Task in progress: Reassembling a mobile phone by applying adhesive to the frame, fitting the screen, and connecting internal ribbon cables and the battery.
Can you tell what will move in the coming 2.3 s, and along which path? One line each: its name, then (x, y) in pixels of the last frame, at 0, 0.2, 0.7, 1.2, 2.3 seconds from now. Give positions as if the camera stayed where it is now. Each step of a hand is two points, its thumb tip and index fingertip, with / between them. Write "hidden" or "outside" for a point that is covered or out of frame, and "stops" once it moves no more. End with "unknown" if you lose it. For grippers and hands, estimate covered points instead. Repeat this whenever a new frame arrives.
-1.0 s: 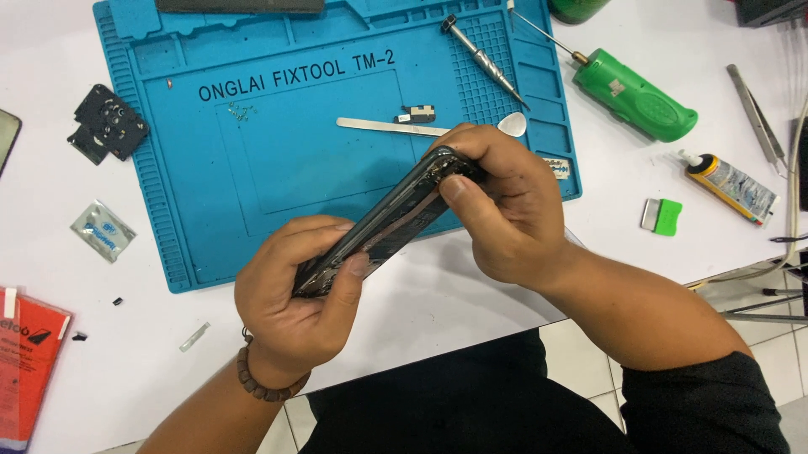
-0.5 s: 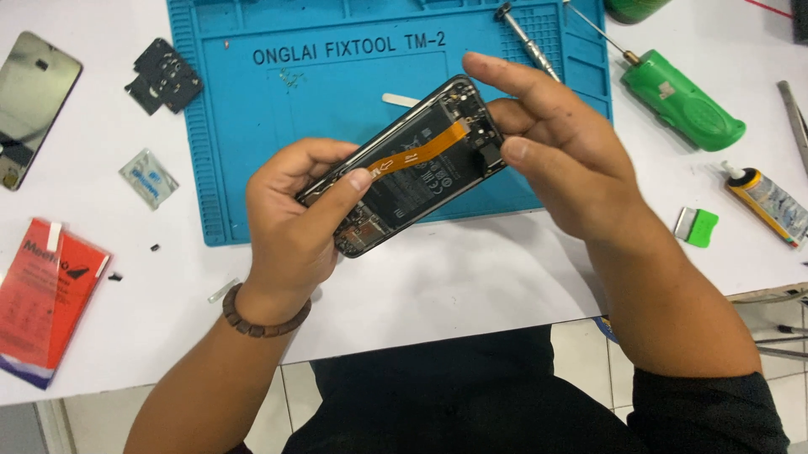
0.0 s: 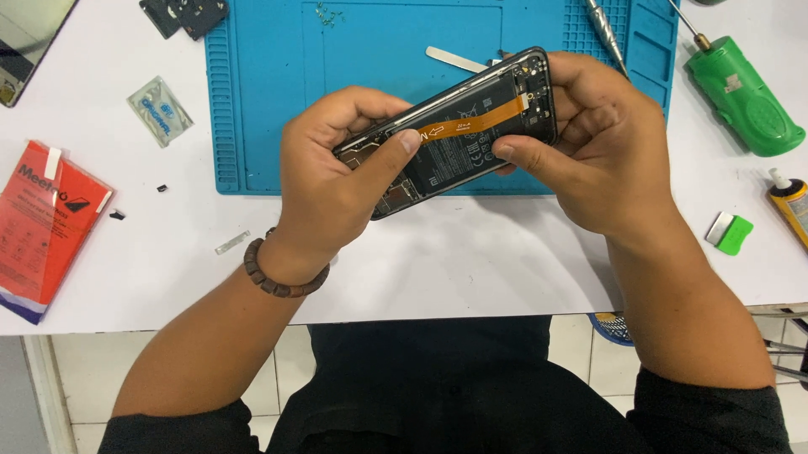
opened phone with orange ribbon cable: (448, 134) (447, 142) (407, 200) (404, 167) (422, 168)
left hand: (412, 132)/(408, 113) (414, 134)/(411, 117) (412, 141)/(415, 141) (75, 191)/(51, 167) (311, 241)/(309, 225)
right hand: (496, 149)/(511, 75) (491, 166)/(532, 43) (448, 214)/(445, 122) (438, 206)/(437, 111) unknown

